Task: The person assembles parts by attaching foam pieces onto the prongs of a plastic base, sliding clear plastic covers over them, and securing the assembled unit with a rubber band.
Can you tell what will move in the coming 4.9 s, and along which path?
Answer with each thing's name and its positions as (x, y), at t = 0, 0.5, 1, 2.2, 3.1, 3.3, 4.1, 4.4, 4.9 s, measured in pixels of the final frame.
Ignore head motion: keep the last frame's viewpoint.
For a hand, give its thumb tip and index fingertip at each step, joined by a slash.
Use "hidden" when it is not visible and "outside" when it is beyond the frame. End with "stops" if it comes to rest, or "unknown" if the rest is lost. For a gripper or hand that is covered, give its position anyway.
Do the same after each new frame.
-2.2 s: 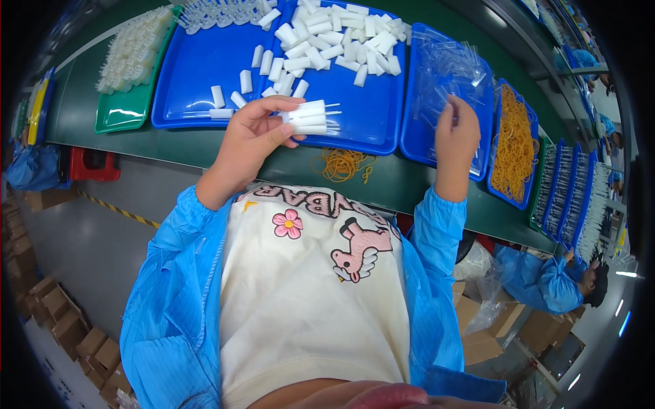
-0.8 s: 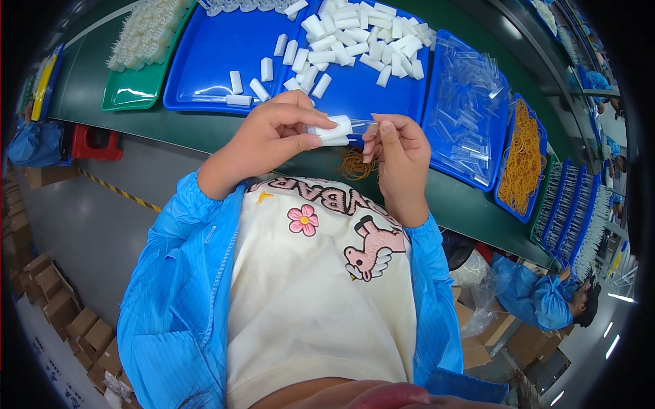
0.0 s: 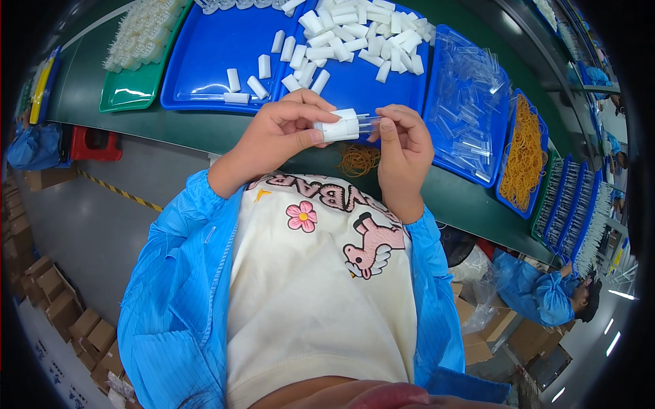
pronged plastic base with white foam pieces: (340, 126) (335, 128) (331, 117) (324, 116) (314, 117) (314, 120) (323, 119) (325, 125) (321, 133)
clear plastic cover: (362, 125) (346, 130) (335, 125) hidden hidden hidden hidden hidden hidden
clear plastic cover: hidden hidden hidden (381, 118) (327, 124) (327, 127) (384, 113) (367, 123) (356, 128)
left hand: (322, 134)/(336, 121) (324, 156)/(324, 128) (311, 138)/(313, 113) (303, 120)/(311, 106) (295, 137)/(301, 110) (297, 141)/(301, 115) (308, 135)/(319, 105) (309, 141)/(317, 112) (305, 150)/(320, 126)
right hand: (383, 122)/(383, 112) (347, 133)/(371, 111) (368, 117)/(381, 88) (390, 120)/(391, 100) (339, 122)/(347, 113) (337, 125)/(346, 115) (387, 122)/(397, 101) (369, 131)/(382, 110) (363, 136)/(375, 115)

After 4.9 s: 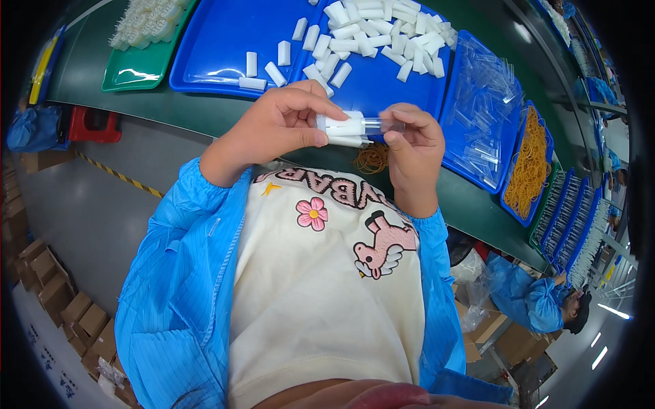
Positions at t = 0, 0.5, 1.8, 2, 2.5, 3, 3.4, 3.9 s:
pronged plastic base with white foam pieces: (342, 128) (344, 118) (334, 89) (337, 98) (345, 113) (347, 118) (340, 128) (343, 124)
clear plastic cover: hidden hidden hidden (463, 112) (408, 111) (393, 117) (379, 125) (368, 120)
left hand: (324, 143)/(342, 121) (330, 137)/(346, 115) (303, 97)/(323, 74) (309, 100)/(325, 75) (325, 131)/(339, 100) (328, 134)/(342, 107) (322, 145)/(342, 122) (329, 144)/(347, 121)
right hand: (384, 134)/(397, 114) (375, 125)/(387, 101) (466, 126)/(471, 112) (469, 117)/(466, 107) (416, 122)/(419, 98) (397, 128)/(402, 106) (391, 129)/(395, 109) (373, 131)/(377, 110)

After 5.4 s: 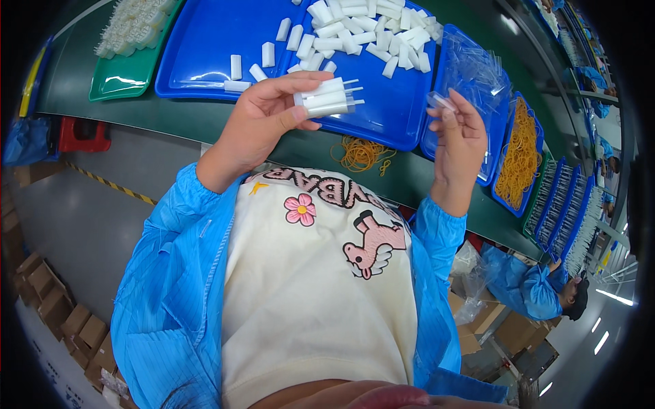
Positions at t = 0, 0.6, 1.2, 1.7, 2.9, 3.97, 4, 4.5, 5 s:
pronged plastic base with white foam pieces: (324, 97) (334, 115) (325, 123) (335, 115) (295, 78) (323, 103) (323, 103) (325, 110) (323, 118)
clear plastic cover: (442, 103) (379, 119) (363, 124) (345, 116) hidden hidden hidden hidden hidden
clear plastic cover: hidden hidden hidden hidden (471, 110) (392, 107) (393, 107) (374, 114) (362, 117)
left hand: (303, 110)/(317, 81) (316, 131)/(323, 105) (306, 139)/(326, 118) (324, 137)/(334, 116) (277, 91)/(282, 57) (307, 119)/(318, 88) (308, 120)/(318, 90) (311, 130)/(321, 99) (302, 138)/(323, 113)
right hand: (444, 111)/(448, 98) (379, 132)/(393, 112) (364, 137)/(372, 117) (362, 119)/(376, 99) (467, 115)/(481, 98) (418, 114)/(416, 95) (413, 115)/(413, 95) (388, 121)/(389, 102) (377, 128)/(383, 113)

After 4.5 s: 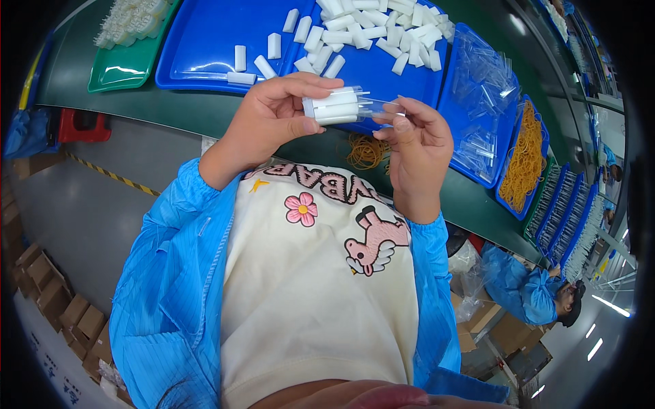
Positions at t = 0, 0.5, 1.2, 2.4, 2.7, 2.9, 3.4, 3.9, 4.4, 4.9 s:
pronged plastic base with white foam pieces: (334, 106) (330, 113) (322, 120) (324, 117) (313, 97) (263, 80) (312, 111) (339, 128) stops
clear plastic cover: (384, 111) (371, 114) (360, 119) (331, 121) hidden hidden hidden hidden hidden hidden
yellow rubber band: hidden hidden hidden hidden hidden hidden hidden (364, 120) (359, 121) (343, 129)
left hand: (318, 126)/(330, 95) (308, 134)/(331, 108) (301, 140)/(330, 119) (311, 148)/(322, 110) (302, 125)/(312, 70) (263, 82)/(283, 42) (326, 135)/(336, 93) (344, 153)/(362, 127) (338, 158)/(357, 141) (328, 160)/(345, 142)
right hand: (399, 120)/(400, 100) (386, 126)/(393, 111) (376, 130)/(383, 115) (331, 129)/(352, 111) (360, 129)/(361, 104) (358, 147)/(351, 133) (363, 137)/(363, 131) (365, 122)/(369, 117) (368, 127)/(374, 122) (410, 104)/(391, 119)

